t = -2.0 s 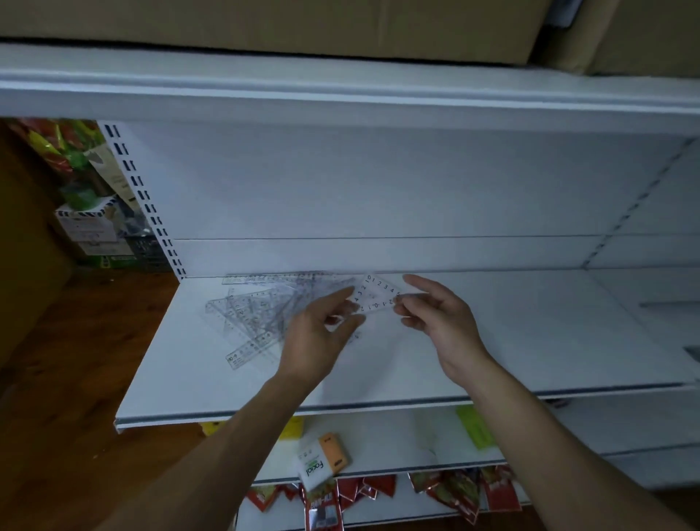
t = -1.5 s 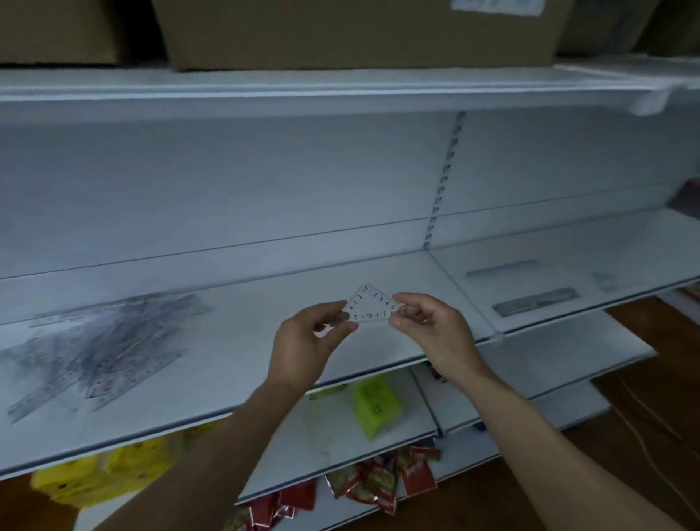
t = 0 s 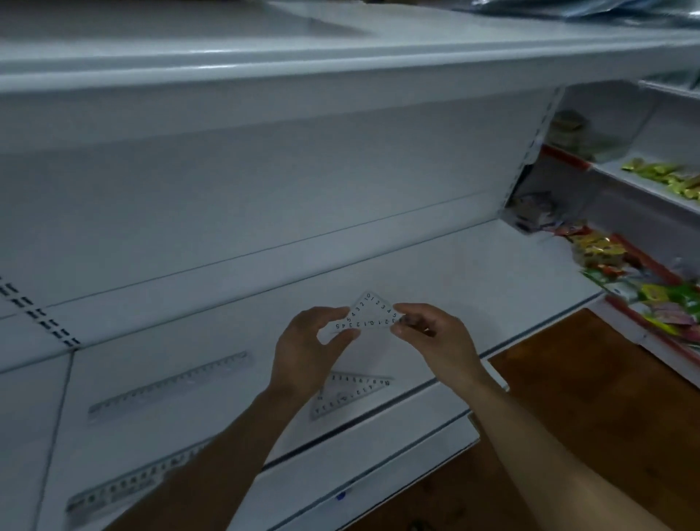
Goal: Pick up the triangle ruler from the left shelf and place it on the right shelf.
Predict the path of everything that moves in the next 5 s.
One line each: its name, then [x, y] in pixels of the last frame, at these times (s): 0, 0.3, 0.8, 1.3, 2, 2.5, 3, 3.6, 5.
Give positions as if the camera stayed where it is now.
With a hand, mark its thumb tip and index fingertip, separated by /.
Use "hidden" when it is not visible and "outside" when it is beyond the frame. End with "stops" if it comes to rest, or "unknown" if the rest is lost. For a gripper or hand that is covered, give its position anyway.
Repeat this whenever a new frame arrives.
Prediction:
clear triangle ruler with black numbers: [370, 313] [401, 307] [437, 338] [440, 346] [442, 346] [427, 368] stops
left hand: [356, 330]/[350, 310] [393, 323]/[379, 306] [433, 356]/[415, 339] [440, 359]/[417, 345] [435, 354]/[411, 338] [343, 391]/[318, 371] outside outside outside
right hand: [394, 326]/[392, 307] [425, 313]/[419, 296] [462, 347]/[454, 328] [462, 352]/[453, 335] [463, 342]/[454, 327] [366, 345]/[355, 334] outside outside outside

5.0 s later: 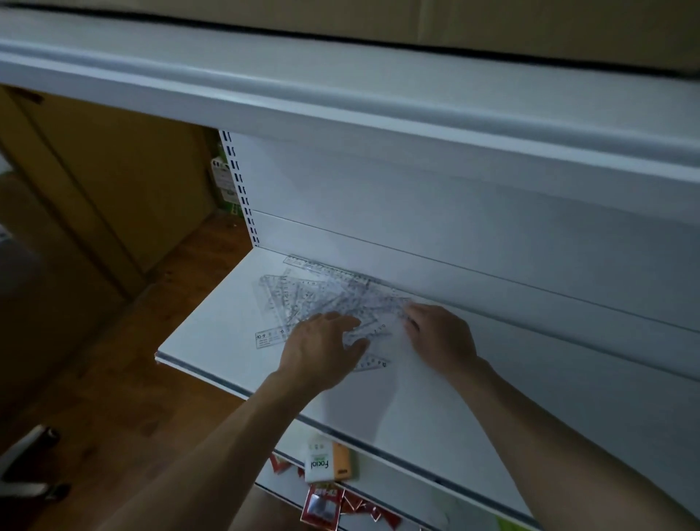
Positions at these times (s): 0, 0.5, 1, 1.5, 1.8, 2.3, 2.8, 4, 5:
clear triangle ruler with black numbers: [385, 305] [394, 299] [362, 319] [348, 332] [360, 352] [440, 361] outside hidden outside
left hand: [369, 335]/[360, 317] [368, 324]/[363, 307] [336, 317]/[339, 305] [324, 315]/[337, 323] [349, 352]/[365, 343] [429, 369]/[421, 360] outside outside outside
right hand: [408, 316]/[414, 325] [419, 304]/[406, 309] [385, 322]/[369, 320] [369, 338]/[362, 331] [371, 347]/[362, 356] [460, 402]/[454, 395] outside unknown

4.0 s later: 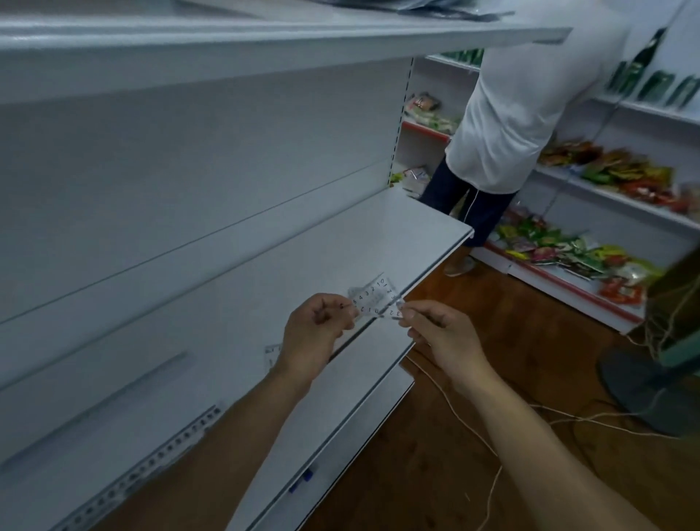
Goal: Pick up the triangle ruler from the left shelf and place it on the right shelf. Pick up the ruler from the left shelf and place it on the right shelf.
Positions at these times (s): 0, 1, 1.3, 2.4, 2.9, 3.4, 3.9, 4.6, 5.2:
clear triangle ruler with black numbers: [378, 299] [367, 289] [367, 293] [365, 297] stops
left hand: [353, 311]/[352, 307] [364, 306]/[351, 299] [361, 308]/[348, 301] [358, 313]/[349, 307] [335, 307]/[316, 300] [144, 429]/[102, 420] outside unknown
right hand: [408, 311]/[400, 305] [391, 286]/[382, 278] [389, 289]/[381, 281] [387, 291]/[381, 285] [355, 276]/[345, 272] [166, 360]/[150, 350] outside unknown

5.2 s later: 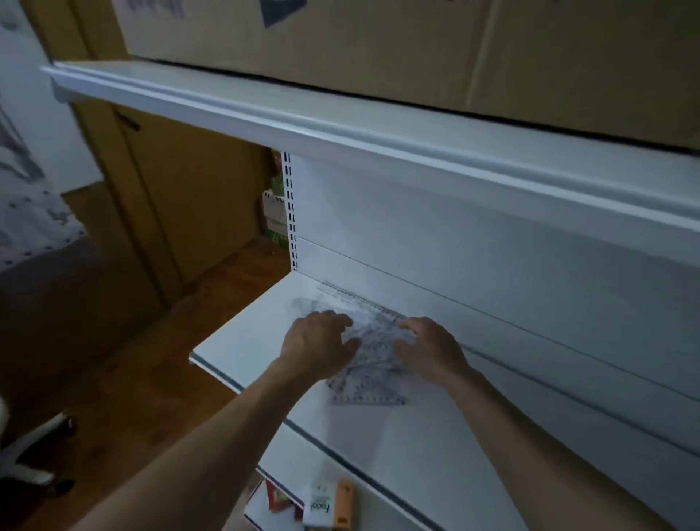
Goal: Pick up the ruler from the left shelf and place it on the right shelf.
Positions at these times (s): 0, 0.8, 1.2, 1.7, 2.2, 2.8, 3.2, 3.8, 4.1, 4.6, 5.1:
clear straight ruler: hidden [380, 314] [375, 298] [337, 317] [324, 322] [415, 395] outside outside outside outside outside
left hand: [364, 332]/[355, 316] [358, 334]/[356, 321] [348, 317]/[345, 300] [298, 303]/[303, 298] [279, 310]/[289, 306] [364, 357]/[376, 357] [602, 516]/[627, 525] outside outside outside outside
right hand: [395, 338]/[400, 328] [408, 336]/[403, 327] [407, 331]/[406, 321] [393, 344]/[392, 333] [375, 346]/[371, 339] [488, 445]/[480, 435] outside unknown

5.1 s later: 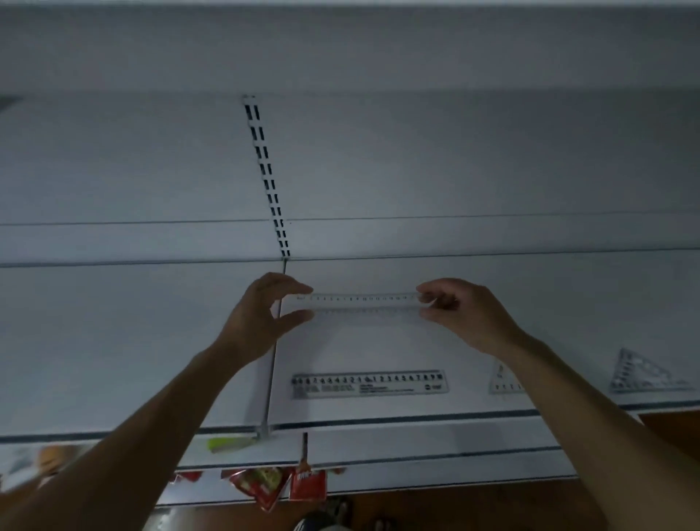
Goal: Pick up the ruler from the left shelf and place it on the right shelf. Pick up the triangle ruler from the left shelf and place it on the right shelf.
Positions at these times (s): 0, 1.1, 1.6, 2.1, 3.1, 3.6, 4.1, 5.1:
clear straight ruler: [359, 300] [361, 316] stops
left hand: [309, 314]/[310, 292] [306, 320]/[309, 302] [309, 323]/[309, 305] [274, 338]/[265, 317] outside outside outside outside
right hand: [420, 312]/[417, 290] [415, 323]/[413, 305] [415, 322]/[413, 302] [373, 303]/[369, 290] outside outside outside outside

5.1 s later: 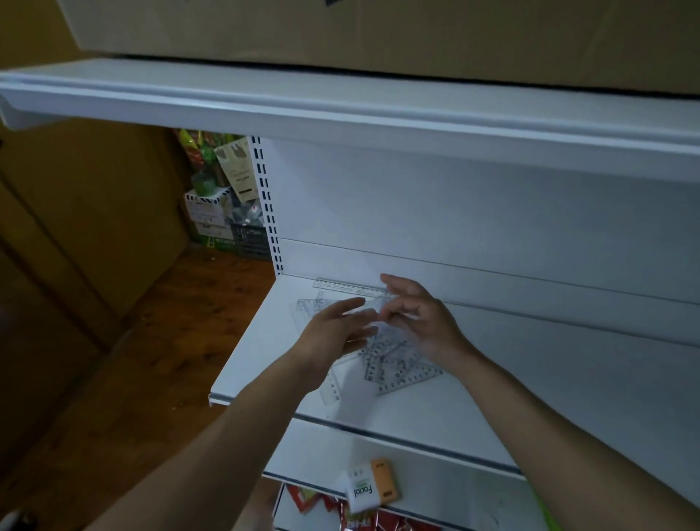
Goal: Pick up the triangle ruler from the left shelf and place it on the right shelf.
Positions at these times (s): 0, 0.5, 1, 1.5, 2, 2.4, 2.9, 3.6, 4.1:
clear triangle ruler with faint markings: [374, 315] [372, 318] [439, 336] outside outside outside outside outside outside
left hand: [372, 311]/[369, 299] [345, 309]/[347, 294] [419, 338]/[425, 327] outside outside outside outside outside outside
right hand: [382, 316]/[377, 317] [392, 329]/[385, 337] [470, 353]/[465, 363] outside outside outside outside outside outside

